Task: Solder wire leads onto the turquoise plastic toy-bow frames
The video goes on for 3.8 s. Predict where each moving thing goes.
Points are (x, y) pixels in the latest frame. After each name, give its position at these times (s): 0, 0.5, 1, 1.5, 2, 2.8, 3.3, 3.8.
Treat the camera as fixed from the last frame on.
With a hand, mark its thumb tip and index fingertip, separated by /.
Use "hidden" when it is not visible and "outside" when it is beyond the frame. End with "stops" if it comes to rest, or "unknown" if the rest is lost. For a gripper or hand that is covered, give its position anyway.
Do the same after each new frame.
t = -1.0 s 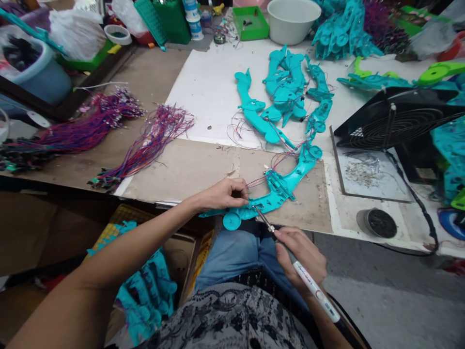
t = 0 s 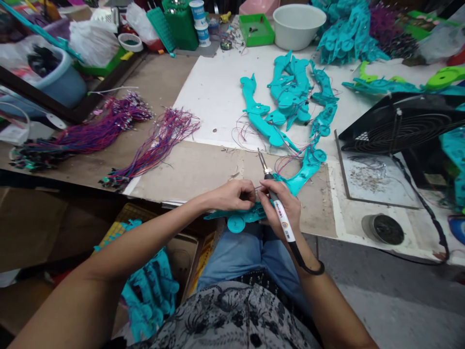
white-handled soldering iron: (280, 212) (310, 242) (331, 285) (324, 288) (336, 287) (318, 286) (326, 290) (329, 286)
left hand: (252, 206)/(252, 207) (263, 205)/(262, 207) stops
right hand: (262, 194)/(260, 182) (290, 219)/(287, 199) (297, 245)/(290, 240) (294, 248)/(287, 243) (304, 245)/(298, 239) (290, 248)/(284, 242) (295, 248)/(290, 242) (299, 248)/(294, 241)

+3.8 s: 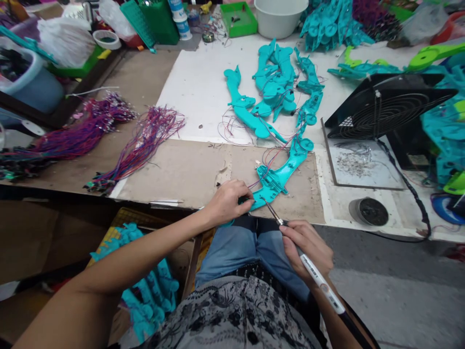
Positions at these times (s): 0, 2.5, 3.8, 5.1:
white-handled soldering iron: (312, 270) (320, 177) (342, 150) (336, 71)
turquoise toy-bow frame: (274, 182) (141, 261) hidden hidden
turquoise toy-bow frame: (243, 109) (243, 109) outside hidden
left hand: (251, 200)/(250, 203) (155, 252)/(155, 245) (120, 77)/(109, 64) unknown
right hand: (286, 237)/(279, 230) (296, 159)/(298, 151) (333, 130)/(336, 117) (308, 66)/(308, 54)

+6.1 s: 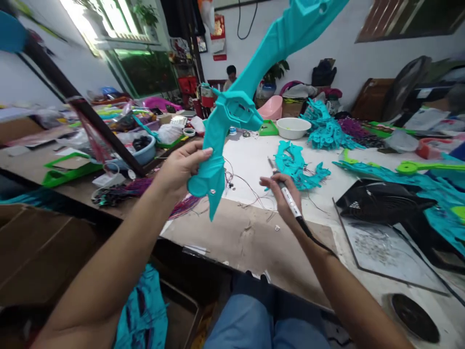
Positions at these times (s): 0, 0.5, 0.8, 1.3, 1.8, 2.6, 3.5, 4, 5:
white-handled soldering iron: (288, 198) (283, 209) (281, 227) (346, 211) (333, 210) (299, 280) (314, 286) (315, 288) (275, 236)
turquoise toy-bow frame: (236, 107) (247, 162) (257, 175) (233, 177) (218, 126) (282, 252) (297, 257) (300, 259) (304, 254)
left hand: (214, 152)/(213, 148) (229, 193)/(227, 189) (246, 207)/(243, 203) (228, 206)/(224, 204) (215, 170)/(208, 168) (253, 259)/(257, 242) (219, 228)/(226, 228) (206, 218)/(206, 222) (243, 224)/(243, 229)
right hand: (271, 183)/(273, 178) (256, 196)/(265, 188) (258, 208)/(266, 200) (320, 185)/(339, 184) (309, 192)/(321, 185) (281, 270)/(283, 257) (295, 274)/(294, 262) (296, 276)/(295, 264) (259, 225)/(258, 221)

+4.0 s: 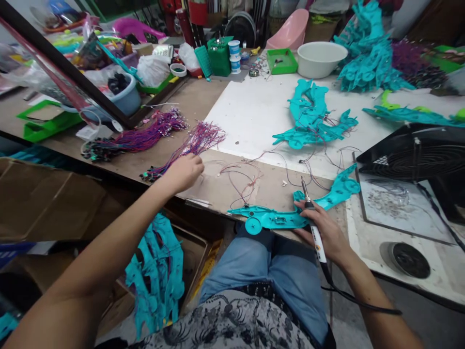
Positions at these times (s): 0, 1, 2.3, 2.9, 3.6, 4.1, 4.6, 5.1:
white-handled soldering iron: (316, 238) (281, 192) (312, 233) (441, 294) (332, 263) (394, 282) outside outside
round black flux tin: (408, 259) (408, 259) (408, 259) (411, 259) (316, 232) (375, 247) (421, 259) (421, 259)
thin red and blue wire lead: (232, 173) (239, 177) (236, 177) (241, 177) (241, 181) (243, 178) (245, 171) (247, 173)
left hand: (204, 173)/(205, 177) (246, 179)/(245, 184) (279, 208)/(276, 212) (285, 210)/(281, 214) (298, 222)/(297, 228) (286, 211)/(284, 213) (272, 212)/(274, 212) (280, 212)/(279, 211)
right hand: (297, 227)/(298, 217) (264, 180)/(263, 175) (292, 209)/(297, 207) (398, 257)/(450, 262) (309, 243)/(327, 233) (357, 253)/(398, 249) outside (460, 231)/(446, 226)

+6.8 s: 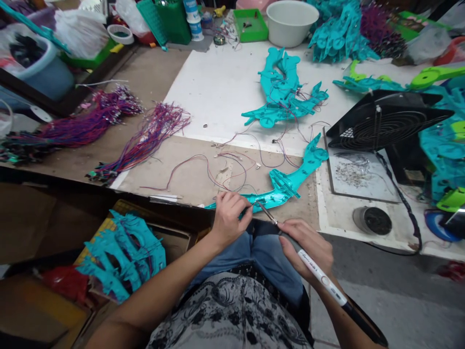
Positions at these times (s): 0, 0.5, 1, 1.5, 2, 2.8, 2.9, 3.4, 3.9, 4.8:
white-handled soldering iron: (312, 268) (311, 265) (326, 242) (282, 209) (296, 201) (316, 171) (304, 174) (333, 181) (230, 215) (292, 230)
turquoise toy-bow frame: (283, 188) (283, 188) (284, 189) (270, 196) (259, 203) (258, 199) (257, 200) (256, 194) (189, 259) (142, 290)
thin red and blue wire lead: (206, 163) (206, 163) (205, 162) (206, 163) (245, 165) (238, 195) (237, 196) (282, 184) (183, 252) hidden
left hand: (251, 206)/(250, 211) (250, 206)/(249, 210) (251, 207)/(249, 212) (226, 186)/(213, 187) (237, 173)/(242, 171) (219, 216)/(216, 208) (229, 220)/(221, 199) (249, 217)/(251, 200) (173, 320)/(172, 286) (133, 279)/(114, 284)
right hand: (283, 237)/(276, 228) (283, 237)/(276, 227) (298, 213)/(295, 200) (265, 198)/(267, 184) (268, 188)/(277, 174) (290, 171)/(288, 162) (285, 171)/(281, 164) (304, 177)/(302, 168) (208, 210)/(200, 209) (259, 214)/(262, 205)

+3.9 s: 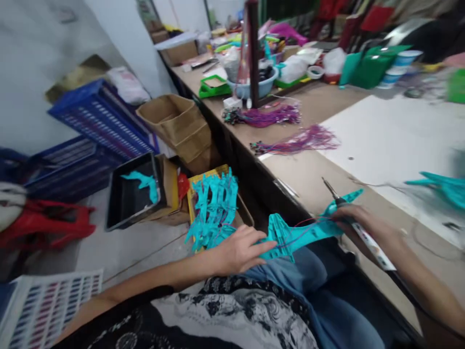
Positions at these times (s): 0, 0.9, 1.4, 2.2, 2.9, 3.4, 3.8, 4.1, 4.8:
white-handled soldering iron: (369, 242) outside outside outside outside outside outside outside outside
turquoise toy-bow frame: (285, 238) (218, 225) hidden hidden hidden hidden hidden hidden hidden
turquoise toy-bow frame: outside outside outside outside outside outside (460, 162) (436, 172) outside
left hand: (265, 263)/(275, 243) (219, 213)/(209, 206) (436, 188)/(439, 173) (464, 194)/outside (442, 175)/(435, 164) (437, 152)/(423, 145) (408, 148)/(408, 142) (374, 150)/(393, 146) (358, 188)/(375, 181)
right hand: (340, 221)/(334, 215) (400, 272)/(409, 268) (456, 299)/(461, 294) outside outside outside outside outside outside

